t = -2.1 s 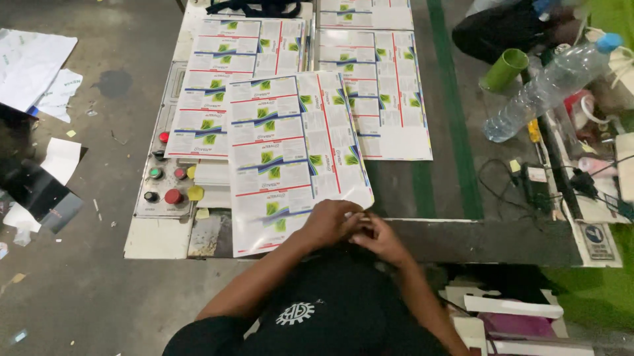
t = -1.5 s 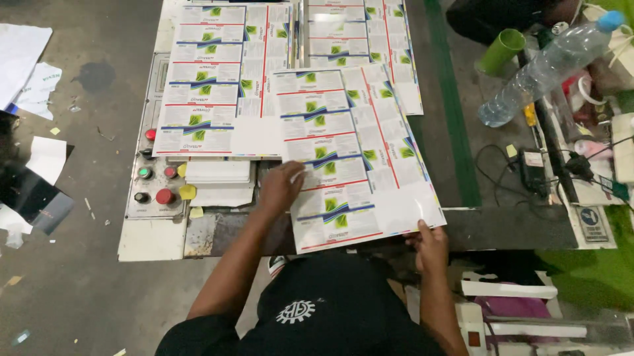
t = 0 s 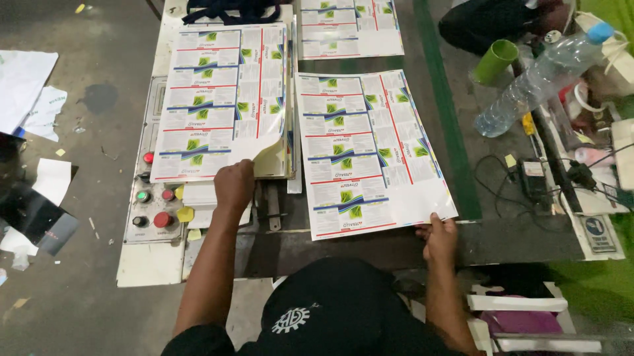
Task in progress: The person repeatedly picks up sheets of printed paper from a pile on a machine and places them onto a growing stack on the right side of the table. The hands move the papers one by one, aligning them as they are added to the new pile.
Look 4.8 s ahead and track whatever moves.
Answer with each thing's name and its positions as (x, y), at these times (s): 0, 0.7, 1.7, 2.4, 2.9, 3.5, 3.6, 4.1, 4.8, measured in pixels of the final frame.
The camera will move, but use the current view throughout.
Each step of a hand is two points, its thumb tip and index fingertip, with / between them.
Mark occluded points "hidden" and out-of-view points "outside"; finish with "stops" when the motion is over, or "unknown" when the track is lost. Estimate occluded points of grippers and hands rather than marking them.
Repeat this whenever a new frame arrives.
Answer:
printed label sheet: (369, 150) (358, 95) (346, 13) (346, 13) (346, 13) (346, 13) hidden hidden hidden
printed label sheet: (224, 101) (232, 84) (278, 112) (366, 136) (360, 113) (342, 43) stops
printed label sheet: hidden hidden (188, 95) (224, 100) (236, 112) (281, 138) (291, 145) (351, 144) (375, 158)
printed label sheet: hidden hidden hidden hidden hidden (216, 77) (216, 77) (216, 77) (229, 102)
left hand: (250, 170)/(250, 172) (255, 173)/(253, 171) (345, 210)/(341, 197) (252, 175)/(253, 167) (257, 167)/(255, 165) (340, 207)/(340, 200) (353, 221)/(350, 206) (280, 184)/(251, 156) (260, 163)/(258, 159)
right hand: (434, 213)/(432, 209) (408, 162)/(405, 158) (359, 195)/(353, 196) (436, 217)/(436, 211) (415, 192)/(414, 188) (365, 213)/(357, 208) (363, 213)/(355, 214) (423, 214)/(421, 208) (444, 235)/(443, 229)

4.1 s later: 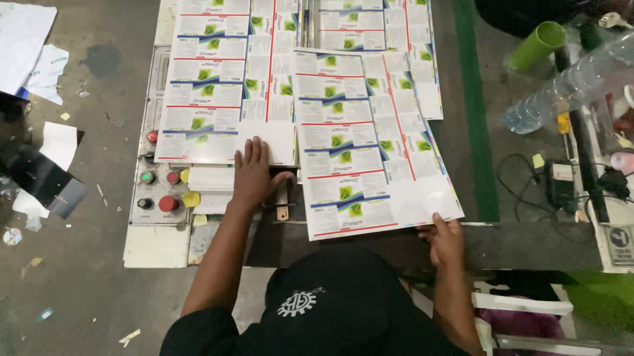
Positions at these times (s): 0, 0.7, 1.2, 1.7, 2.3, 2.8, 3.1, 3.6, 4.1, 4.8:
printed label sheet: (369, 141) (393, 159) (382, 143) (374, 58) stops
printed label sheet: (230, 77) (241, 93) (235, 123) (261, 192) (351, 186) (380, 188) (384, 184) (371, 178) (364, 68) (364, 68)
printed label sheet: hidden hidden hidden (230, 85) (230, 85) (230, 95) (226, 113) (231, 130) (232, 164) (349, 183)
left hand: (289, 174)/(261, 142) (270, 155)/(269, 150) (275, 181)/(272, 176) (332, 222)/(333, 216) (298, 173)/(297, 164) (268, 163)/(270, 159) (266, 152)/(264, 147) (277, 185)/(277, 181) (292, 194)/(292, 191) (305, 174)/(306, 167)
right hand: (435, 215)/(433, 208) (454, 238)/(453, 232) (432, 212)/(431, 207) (398, 229)/(394, 217) (422, 235)/(420, 227) (446, 248)/(444, 242) (455, 250)/(453, 243) (444, 244)/(444, 236) (435, 220)/(442, 209) (420, 230)/(419, 222)

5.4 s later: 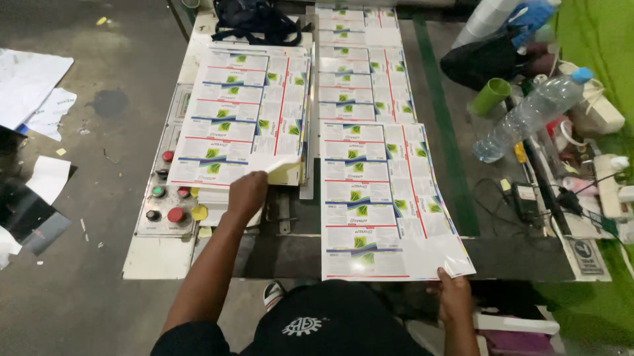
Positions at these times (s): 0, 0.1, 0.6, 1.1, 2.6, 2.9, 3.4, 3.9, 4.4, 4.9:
printed label sheet: (388, 198) (388, 198) (384, 197) (380, 179) (380, 64) stops
printed label sheet: (243, 116) (246, 117) (256, 137) (268, 143) (332, 173) (383, 173) (406, 177) (393, 175) (399, 149) (403, 63)
printed label sheet: hidden hidden hidden hidden (251, 116) (251, 116) (251, 116) (242, 122) (259, 136) (293, 170)
left hand: (262, 180)/(261, 183) (264, 168)/(263, 167) (278, 207)/(277, 206) (286, 206)/(286, 202) (285, 209)/(286, 198) (287, 210)/(274, 175) (274, 182)/(270, 185) (271, 175)/(270, 175) (286, 188)/(284, 183) (357, 235)/(354, 231)
right hand: (441, 269)/(443, 259) (442, 272)/(443, 264) (438, 275)/(438, 269) (422, 248)/(422, 241) (385, 246)/(385, 241) (415, 244)/(413, 241) (417, 251)/(414, 247) (408, 253)/(405, 247) (398, 219)/(395, 217) (358, 234)/(349, 226)

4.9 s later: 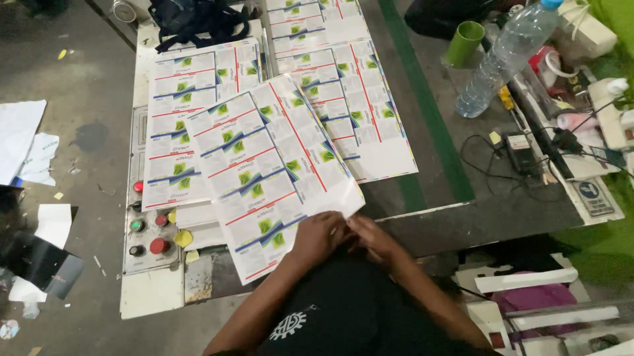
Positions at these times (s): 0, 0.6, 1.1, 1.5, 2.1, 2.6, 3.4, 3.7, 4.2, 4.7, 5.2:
printed label sheet: (269, 173) (341, 162) (360, 164) (361, 165) (338, 151) (297, 58) stops
printed label sheet: (193, 109) (193, 109) (200, 125) (212, 135) (207, 141) (244, 170) (332, 165) (348, 167) (345, 163) (319, 158) (284, 52)
printed label sheet: hidden hidden hidden hidden hidden (185, 117) (185, 117) (185, 117) (193, 130) (209, 139) (209, 150)
left hand: (344, 230)/(341, 225) (272, 200)/(242, 178) (239, 178)/(238, 180) (257, 194)/(254, 197) (259, 192)/(258, 192) (330, 220)/(329, 218) (268, 198)/(250, 177) (254, 191)/(252, 183) (254, 179)/(253, 180) (270, 196)/(268, 197) (275, 197)/(273, 195)
right hand: (349, 225)/(341, 217) (411, 219)/(407, 216) (430, 233)/(427, 226) (429, 240)/(427, 234) (410, 215)/(406, 211) (378, 227)/(373, 216) (427, 225)/(423, 221) (437, 236)/(434, 230) (439, 239)/(437, 234) (430, 236)/(429, 228) (416, 208)/(417, 197)

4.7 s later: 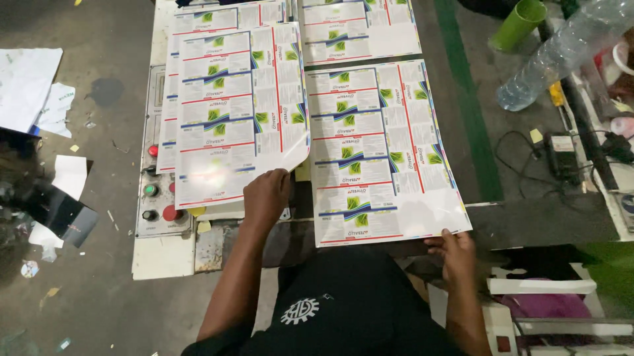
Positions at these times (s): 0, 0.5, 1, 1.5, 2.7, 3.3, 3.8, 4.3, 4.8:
printed label sheet: (382, 151) (365, 18) (365, 18) (365, 18) (365, 18) (365, 18) (365, 18) (365, 18) hidden
printed label sheet: (242, 114) (246, 126) (305, 161) (355, 150) (383, 153) (357, 33) stops
printed label sheet: hidden hidden (209, 86) (209, 86) (242, 118) (255, 127) (303, 156) (365, 153) (389, 155)
left hand: (287, 176)/(284, 176) (294, 178)/(291, 175) (374, 231)/(373, 217) (282, 174)/(265, 150) (282, 177)/(279, 177) (294, 183)/(292, 179) (368, 225)/(368, 213) (281, 173)/(259, 151) (258, 162)/(255, 164)
right hand: (445, 230)/(444, 222) (434, 201)/(436, 189) (378, 215)/(371, 203) (433, 208)/(430, 201) (450, 229)/(450, 221) (434, 205)/(442, 194) (376, 210)/(367, 204) (440, 212)/(437, 207) (456, 225)/(453, 220)

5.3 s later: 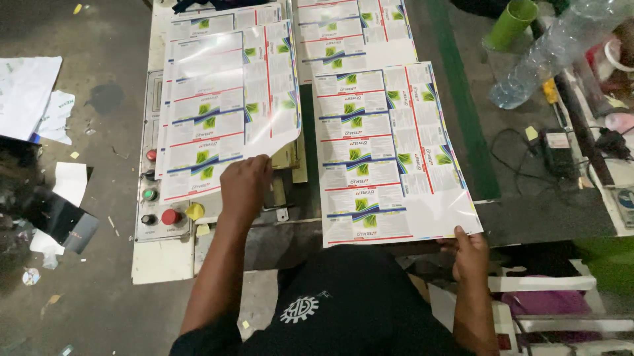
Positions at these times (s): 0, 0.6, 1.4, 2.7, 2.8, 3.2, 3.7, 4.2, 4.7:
printed label sheet: (390, 153) (372, 132) (352, 29) stops
printed label sheet: (232, 109) (243, 127) (311, 151) (391, 149) (388, 150) (369, 142) (357, 98) stops
printed label sheet: hidden hidden (207, 84) (232, 107) (232, 115) (234, 119) (237, 126) (294, 156) (366, 147)
left hand: (268, 161)/(264, 166) (290, 176)/(286, 174) (359, 218)/(361, 209) (271, 158)/(269, 158) (272, 163)/(269, 165) (274, 171)/(271, 170) (278, 171)/(275, 169) (368, 210)/(370, 206) (277, 169)/(258, 150)
right hand: (458, 228)/(455, 223) (435, 194)/(433, 190) (387, 208)/(384, 207) (458, 223)/(456, 216) (457, 222)/(454, 216) (440, 216)/(437, 211) (427, 194)/(431, 183) (368, 213)/(366, 201) (428, 205)/(426, 199)

